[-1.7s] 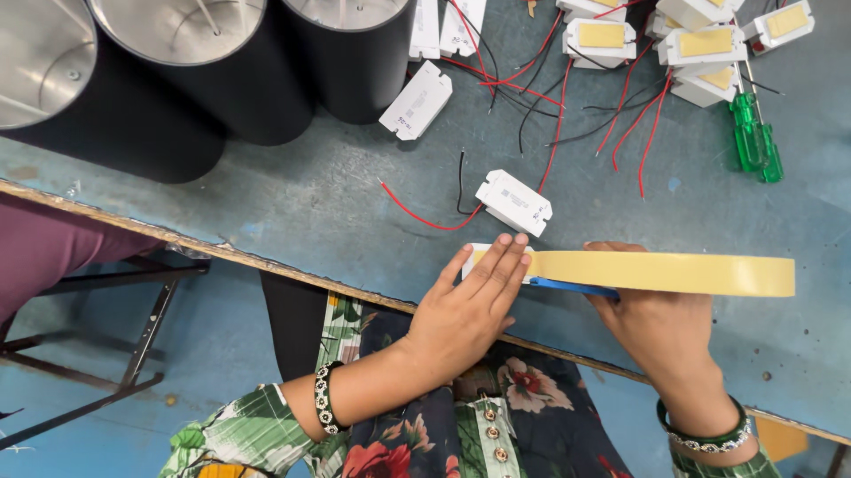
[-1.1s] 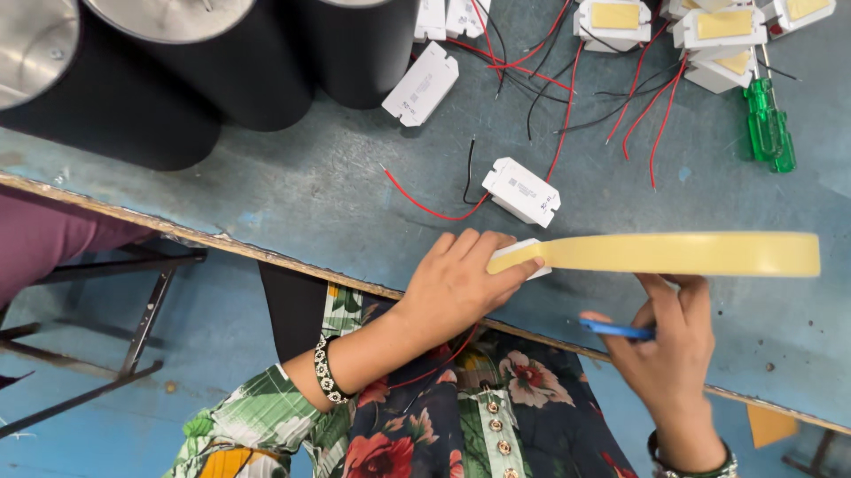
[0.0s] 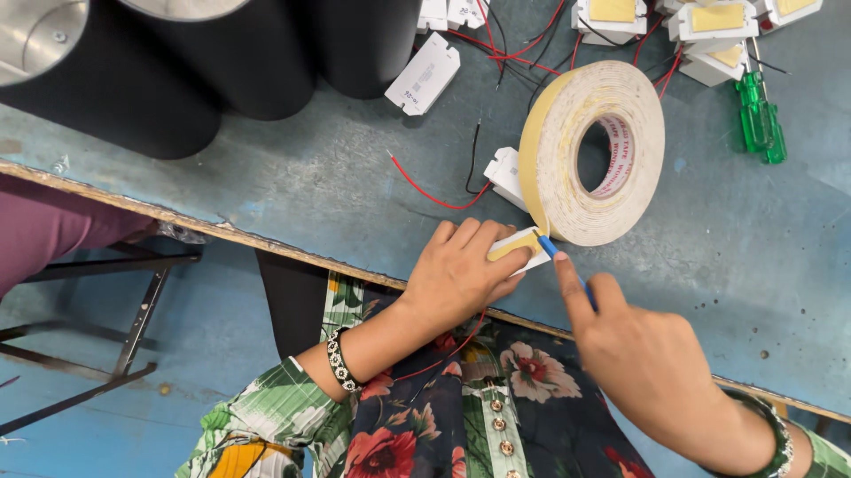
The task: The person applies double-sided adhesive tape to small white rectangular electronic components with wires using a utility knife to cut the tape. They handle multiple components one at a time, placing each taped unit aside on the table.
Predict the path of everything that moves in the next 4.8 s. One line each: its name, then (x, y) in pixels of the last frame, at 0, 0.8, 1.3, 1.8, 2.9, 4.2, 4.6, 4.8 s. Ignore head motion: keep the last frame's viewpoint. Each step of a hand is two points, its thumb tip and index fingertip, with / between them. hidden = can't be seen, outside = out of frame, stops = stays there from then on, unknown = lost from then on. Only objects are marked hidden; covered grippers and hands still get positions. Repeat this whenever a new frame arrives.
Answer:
roll of yellow double-sided tape: (593, 153) (610, 176) (663, 209) (671, 216) (681, 228) (679, 217) (581, 161) (582, 164)
blue utility knife: (565, 266) (554, 298) (553, 318) (553, 296) (549, 269) (725, 303) (577, 222) (568, 193)
white rectangular component with wires: (519, 251) (505, 265) (505, 265) (516, 265) (521, 257) (519, 265) stops
left hand: (518, 275)/(524, 250) (545, 196)/(538, 125) (562, 262)/(579, 202) (532, 299)/(576, 225) (516, 282)/(563, 230) (519, 286)/(529, 246) (518, 287)/(524, 270) (518, 289)/(528, 270)
right hand: (595, 336)/(564, 254) (554, 304)/(550, 282) (552, 319)/(555, 298) (563, 351)/(558, 303) (560, 329)/(560, 264) (625, 272)/(664, 258) (552, 227)/(588, 170) (545, 206)/(568, 167)

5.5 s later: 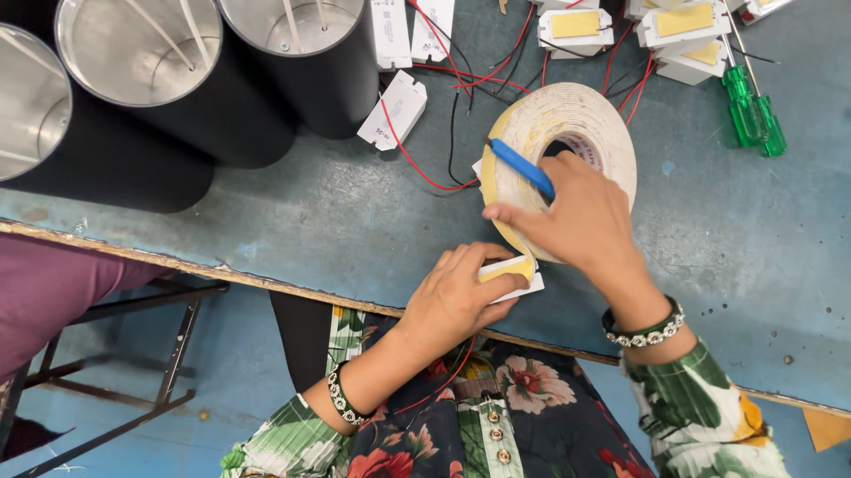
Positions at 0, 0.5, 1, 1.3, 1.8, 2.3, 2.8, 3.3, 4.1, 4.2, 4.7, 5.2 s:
roll of yellow double-sided tape: (560, 170) (670, 199) (699, 188) (709, 178) (741, 195) (781, 204) (786, 208) (788, 217) (773, 229) (768, 228) stops
blue utility knife: (524, 169) (635, 262) (665, 261) (663, 246) (763, 251) (833, 271) (816, 270) (824, 276) (810, 280) (808, 278) (804, 272) (800, 278)
white rectangular component with wires: (508, 278) (507, 275) (508, 279) (509, 278) (509, 278) (515, 279) outside (618, 7) stops
white rectangular component with wires: (505, 188) (505, 188) (505, 188) (505, 188) (505, 188) (505, 188) (505, 188) (532, 193) (534, 258) (522, 256) stops
left hand: (509, 303)/(520, 282) (508, 303)/(517, 282) (508, 305)/(519, 284) (510, 305)/(519, 284) (509, 303)/(521, 280) (525, 298)/(553, 249) (649, 62)/outside (508, 218)/(545, 164) (588, 233)/(568, 218) (591, 216)/(569, 204) (543, 158)/(548, 149) (523, 212)/(504, 212)
right hand: (492, 211)/(536, 177) (557, 253)/(618, 199) (597, 243)/(660, 190) (600, 230)/(670, 178) (700, 223)/(761, 180) (773, 245)/(797, 193) (767, 248)/(781, 196) (776, 262)/(789, 198) (814, 269)/(825, 209) (811, 268)/(822, 209) (786, 254)/(793, 201) (764, 257)/(780, 200)

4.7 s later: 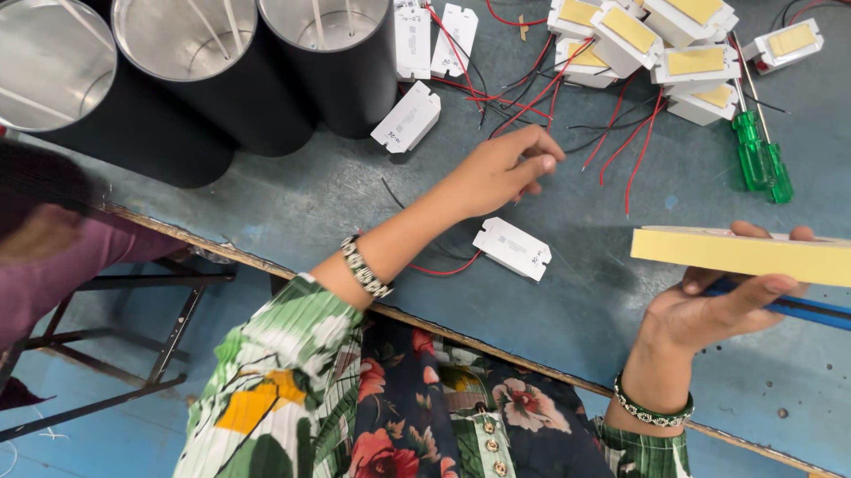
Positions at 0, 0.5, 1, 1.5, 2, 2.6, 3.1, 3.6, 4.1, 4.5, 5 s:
roll of yellow double-sided tape: (761, 254) (758, 257) (729, 264) (728, 300) (713, 306) (703, 303) (702, 300) (701, 300) (701, 266) (701, 245) (701, 245)
blue utility knife: (795, 307) (791, 312) (737, 301) (664, 323) (635, 317) (629, 317) (627, 313) (615, 310) (614, 293) (553, 320) (562, 280)
left hand: (549, 173)/(555, 165) (524, 223)/(507, 222) (531, 250)/(533, 217) (515, 269)/(531, 241) (500, 271)/(516, 245) (505, 270)/(514, 247) (507, 280)/(522, 239) (525, 345)/(544, 270) (502, 290)/(526, 257) (503, 284)/(527, 258) (507, 281)/(530, 257)
right hand: (778, 285)/(790, 237) (756, 286)/(777, 235) (663, 259)/(715, 239) (601, 278)/(666, 262) (574, 287)/(636, 266) (571, 288)/(631, 268) (571, 284)/(626, 266) (573, 283)/(618, 266) (591, 277)/(634, 256) (554, 345)/(566, 305) (578, 343)/(557, 266)

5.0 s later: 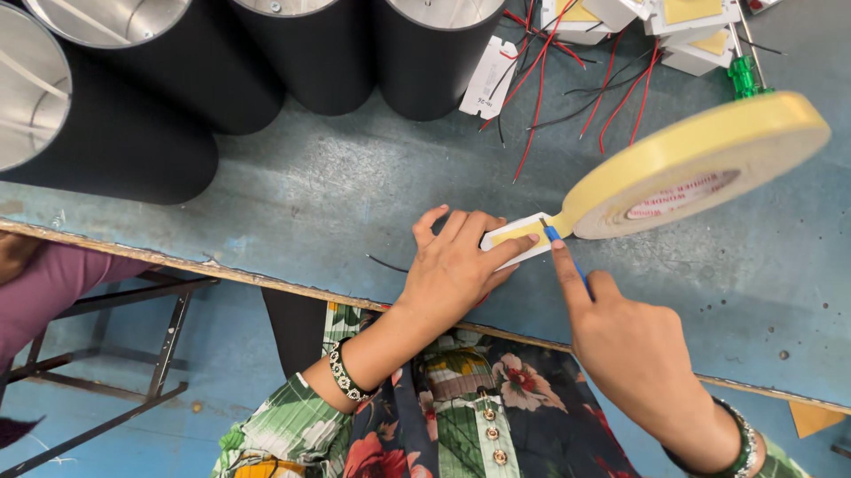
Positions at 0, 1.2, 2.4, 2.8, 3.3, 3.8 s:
roll of yellow double-sided tape: (694, 166) (589, 132) (670, 81) (813, 101) outside outside
blue utility knife: (568, 258) (559, 138) (659, 101) (754, 210) outside (830, 187)
white rectangular component with wires: (517, 240) (517, 237) (518, 236) (522, 244) outside outside
left hand: (512, 265)/(534, 238) (507, 261)/(536, 235) (510, 259)/(539, 233) (512, 267)/(530, 220) (667, 20)/outside (593, 2)/outside
right hand: (589, 319)/(561, 244) (521, 194)/(567, 145) (593, 134)/(643, 111) (848, 163)/(796, 138) outside outside

